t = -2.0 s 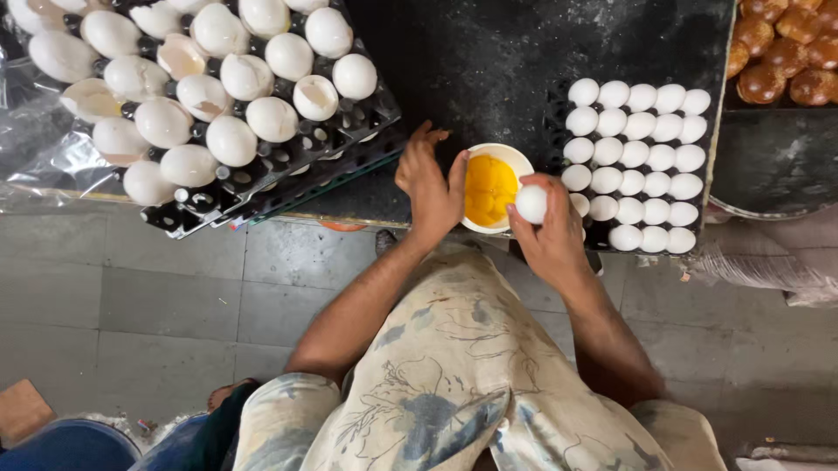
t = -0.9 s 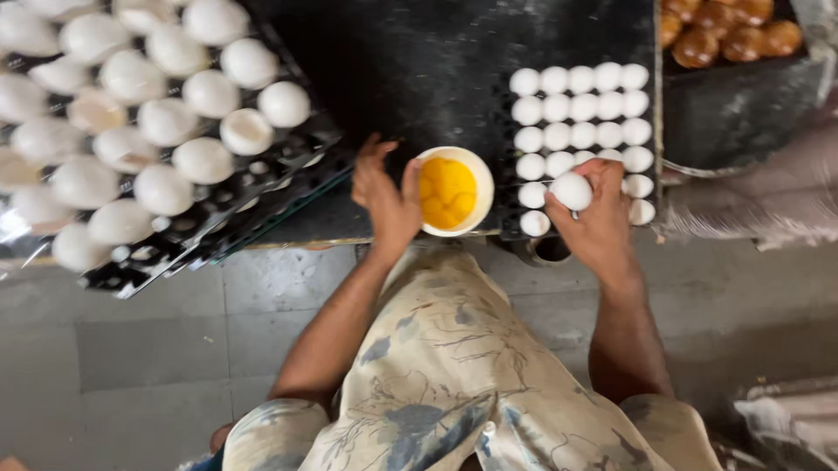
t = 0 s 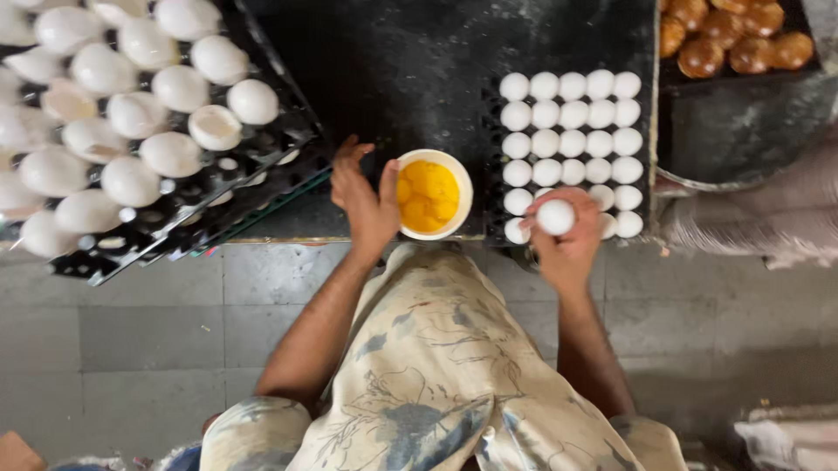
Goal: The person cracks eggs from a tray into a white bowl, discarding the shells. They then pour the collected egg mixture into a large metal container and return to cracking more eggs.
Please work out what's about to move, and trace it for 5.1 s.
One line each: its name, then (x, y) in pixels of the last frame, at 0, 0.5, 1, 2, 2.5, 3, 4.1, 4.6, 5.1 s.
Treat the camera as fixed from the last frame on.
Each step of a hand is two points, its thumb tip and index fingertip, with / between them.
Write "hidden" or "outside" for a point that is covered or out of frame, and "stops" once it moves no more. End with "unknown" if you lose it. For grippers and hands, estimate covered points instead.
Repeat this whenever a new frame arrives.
white egg: (555, 217) (455, 207) (450, 187) (534, 218) (564, 229) stops
white egg: (606, 226) (606, 226) (606, 226) (584, 208) (461, 214) (438, 188) (590, 229) stops
white egg: (628, 224) (628, 224) (628, 224) (628, 224) (628, 224) (628, 224) (617, 222) (488, 226) (438, 197)
right hand: (528, 225)/(536, 210) (437, 217)/(449, 183) (430, 191)/(448, 161) (560, 215)/(572, 198) (440, 226)/(455, 195) (423, 194)/(437, 165) (609, 239)/(624, 208) (475, 225)/(485, 197) (418, 207)/(436, 175)

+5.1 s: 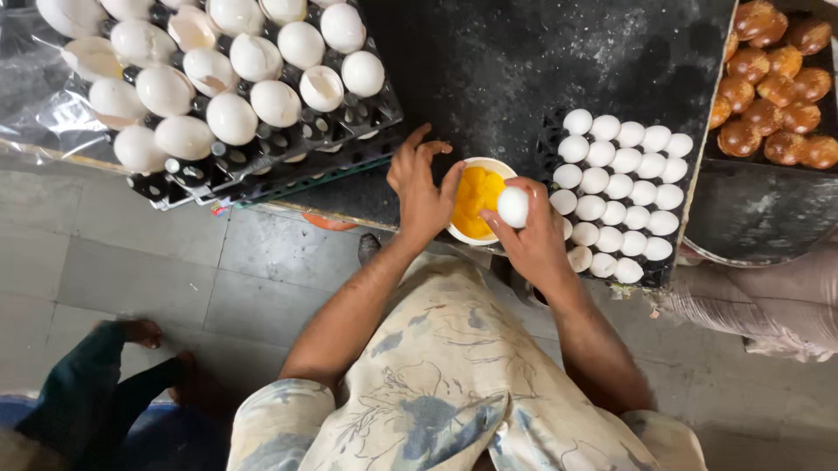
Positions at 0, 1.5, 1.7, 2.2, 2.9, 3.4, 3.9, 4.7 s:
white egg: (513, 205) (657, 265) stops
white egg: (657, 249) (686, 241) (630, 235) (532, 233) (537, 225) (538, 207) (665, 240) (658, 237)
white egg: (634, 243) (634, 243) (634, 243) (634, 243) (634, 243) (634, 243) (634, 243) (527, 243)
right hand: (487, 211)/(512, 183) (686, 243)/(691, 231) (610, 240)/(631, 215) (509, 235)/(524, 210) (512, 231)/(534, 208) (511, 206)/(537, 183) (636, 236)/(656, 230) (502, 244)/(524, 217)

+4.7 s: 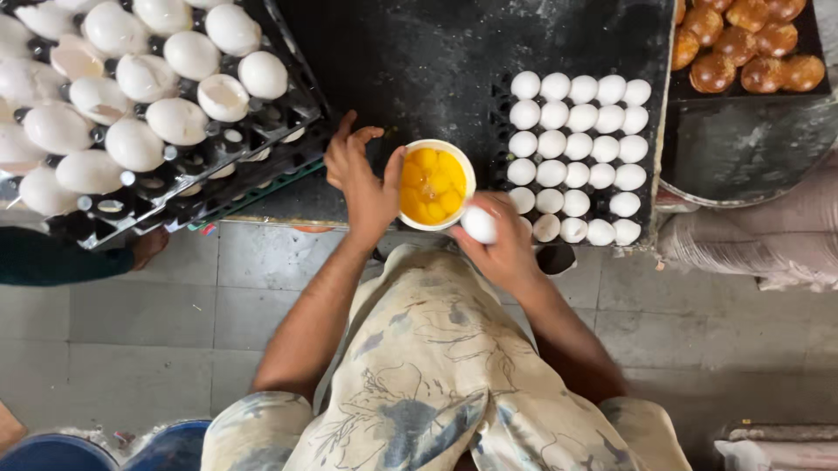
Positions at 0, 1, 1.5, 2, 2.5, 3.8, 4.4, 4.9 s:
white egg: (479, 225) (456, 185) (605, 197) (590, 201) stops
white egg: (576, 203) (576, 203) (576, 203) (484, 228) (448, 187) hidden (557, 201) (557, 201)
white egg: (550, 201) (550, 201) (550, 201) (550, 201) (550, 201) (561, 183) (457, 207) (448, 187)
right hand: (455, 228)/(471, 198) (446, 187)/(450, 154) (564, 203)/(591, 198) (462, 226)/(479, 203) (429, 195)/(447, 166) (544, 198)/(571, 178) (434, 216)/(454, 182) (433, 191)/(442, 158)

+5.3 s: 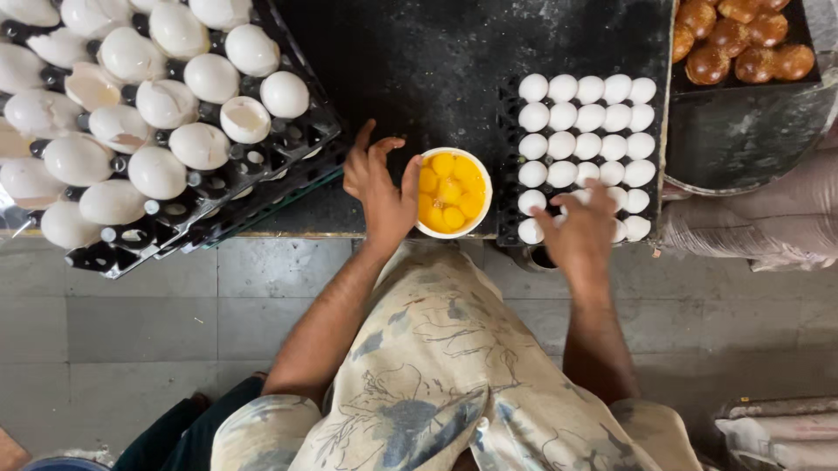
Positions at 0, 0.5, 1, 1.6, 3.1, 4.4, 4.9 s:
white plastic bowl: (450, 192) (450, 192) (450, 192) (450, 192) (450, 192) (520, 318) (525, 454)
white egg: (563, 204) (556, 204) (544, 205) stops
white egg: (532, 201) (540, 207) (491, 227) (463, 195) (526, 203) stops
left hand: (418, 162)/(400, 143) (416, 160)/(398, 142) (415, 162)/(398, 145) (416, 163)/(399, 146) (419, 163)/(401, 143) (473, 264)/(473, 227) (445, 370)/(450, 343)
right hand: (534, 206)/(556, 196) (520, 221)/(550, 188) (464, 228)/(482, 201) (443, 203)/(465, 171) (522, 224)/(551, 187) (555, 348)/(550, 343) outside

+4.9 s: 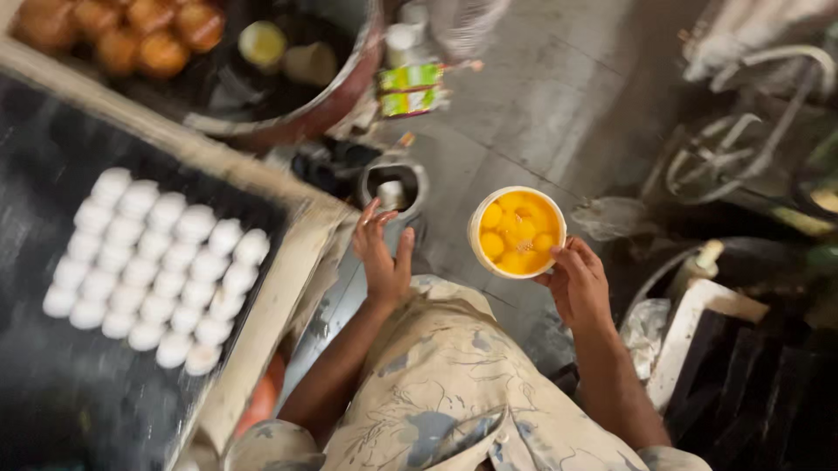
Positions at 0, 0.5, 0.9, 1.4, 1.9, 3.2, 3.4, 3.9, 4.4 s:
white plastic bowl: (519, 233) (558, 354) (550, 407) (546, 448) (535, 382) (410, 57) (404, 36) outside outside
left hand: (408, 233)/(394, 214) (437, 331)/(424, 309) (457, 370)/(447, 346) (447, 407)/(436, 383) (407, 365)/(400, 349) (355, 155)/(329, 147) (348, 137)/(326, 133) (337, 124)/(320, 124) (333, 118)/(312, 119)
right hand: (558, 249)/(556, 253) (589, 371)/(584, 363) (580, 423)/(579, 426) (581, 455)/(582, 463) (572, 388)/(569, 388) (441, 51)/(446, 57) (427, 28)/(428, 28) outside outside

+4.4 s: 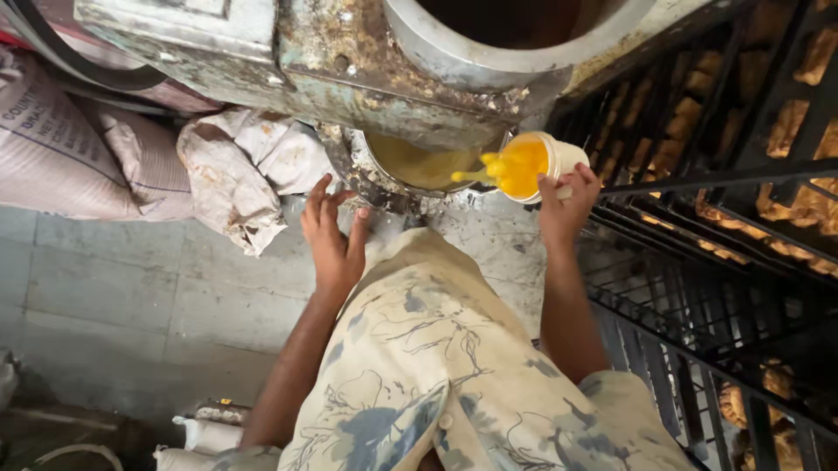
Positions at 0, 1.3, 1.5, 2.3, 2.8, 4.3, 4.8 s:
white plastic bowl: (542, 167) (566, 159) (570, 161) (573, 156) (577, 157) (550, 180) (443, 296)
left hand: (363, 211)/(347, 189) (391, 213)/(376, 191) (394, 215)/(379, 193) (392, 215)/(380, 195) (395, 214)/(382, 193) (401, 219)/(384, 195) (393, 336)/(396, 310)
right hand: (543, 179)/(556, 184) (552, 174)/(567, 178) (555, 177)/(570, 184) (555, 173)/(573, 183) (558, 175)/(577, 183) (582, 206)/(587, 199) (514, 357)/(503, 324)

